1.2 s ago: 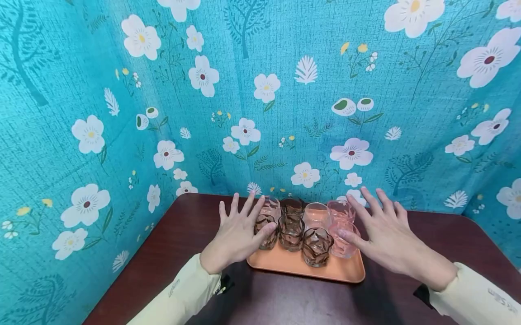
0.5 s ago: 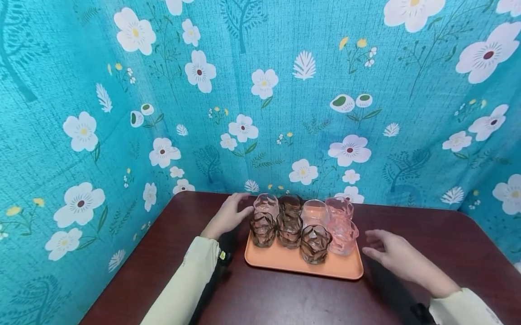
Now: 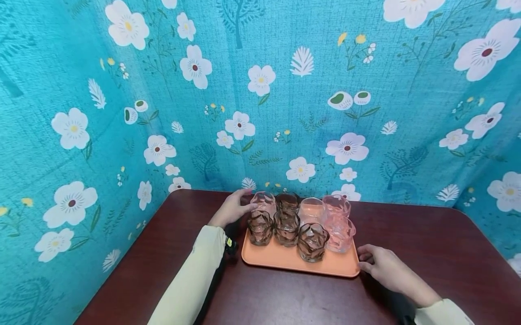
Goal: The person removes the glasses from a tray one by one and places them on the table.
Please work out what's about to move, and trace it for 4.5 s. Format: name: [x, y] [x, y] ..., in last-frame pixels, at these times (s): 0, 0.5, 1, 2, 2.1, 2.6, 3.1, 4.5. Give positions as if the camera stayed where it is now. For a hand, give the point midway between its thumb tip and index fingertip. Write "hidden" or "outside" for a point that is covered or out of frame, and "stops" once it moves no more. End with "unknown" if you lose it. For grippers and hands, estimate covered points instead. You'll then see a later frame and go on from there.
clear wavy glass: [263, 203] [263, 203] [264, 203] [258, 198] [254, 197] [242, 197] stops
left hand: [259, 197] [267, 198] [270, 198] [264, 194] [259, 193] [249, 191] [250, 190] [262, 221]

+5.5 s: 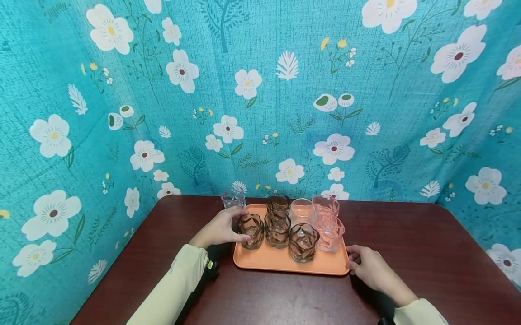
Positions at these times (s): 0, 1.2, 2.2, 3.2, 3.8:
smoky brown glass: [251, 230] [213, 217] [209, 203] stops
left hand: [254, 225] [217, 212] [211, 197] [216, 188] [252, 189]

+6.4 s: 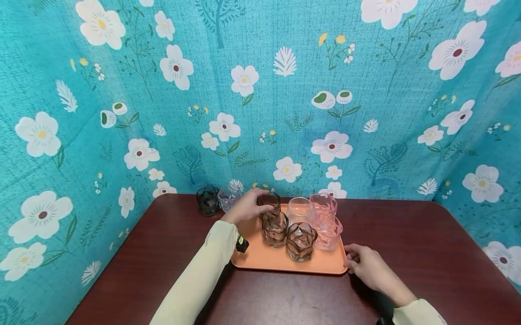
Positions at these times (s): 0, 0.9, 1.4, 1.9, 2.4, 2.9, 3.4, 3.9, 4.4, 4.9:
smoky brown glass: [269, 205] [253, 210] [230, 212] [217, 218] [221, 219] [223, 217] stops
left hand: [275, 199] [259, 203] [236, 208] [220, 213] [225, 213] [227, 211] [229, 208] [249, 209] [275, 218] [282, 222]

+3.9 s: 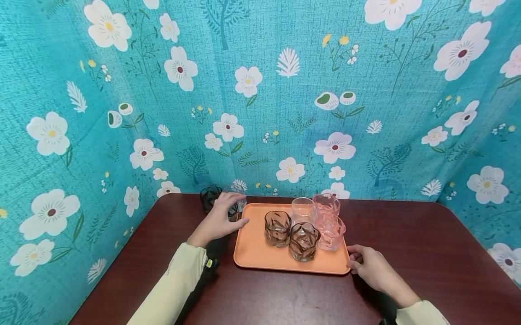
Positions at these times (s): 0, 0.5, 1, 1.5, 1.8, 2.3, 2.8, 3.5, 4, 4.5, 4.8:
smoky brown glass: [278, 228] [278, 228] [278, 229] [277, 228] [277, 228] [267, 225] [247, 223] [194, 227] [202, 226] [202, 219] [203, 218]
left hand: [252, 209] [278, 218] [285, 222] [285, 221] [284, 221] [275, 219] [253, 218] [199, 222] [205, 218] [206, 213] [207, 212]

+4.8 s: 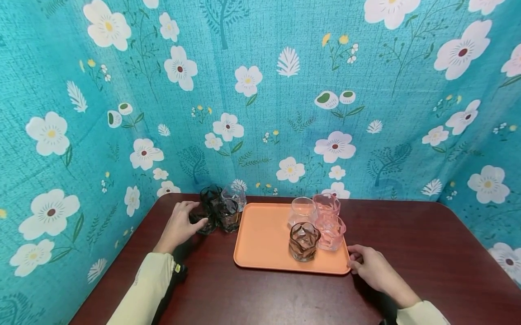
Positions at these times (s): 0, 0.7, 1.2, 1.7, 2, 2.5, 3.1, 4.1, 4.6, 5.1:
clear faceted glass: [302, 210] [302, 210] [302, 210] [302, 210] [302, 210] [288, 208] [259, 210] [215, 238] [220, 237] [220, 237]
left hand: [207, 212] [237, 201] [280, 204] [308, 207] [310, 207] [295, 201] [264, 204] [218, 231] [223, 231] [226, 229]

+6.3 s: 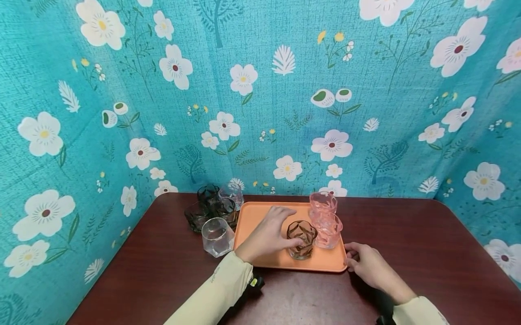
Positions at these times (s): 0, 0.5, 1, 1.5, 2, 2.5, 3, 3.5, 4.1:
smoky brown glass: [301, 240] [301, 240] [300, 238] [281, 230] [234, 221] [180, 227] [178, 245] [188, 241] [189, 240]
left hand: [304, 227] [308, 233] [307, 234] [288, 227] [241, 215] [184, 220] [183, 237] [192, 234] [194, 232]

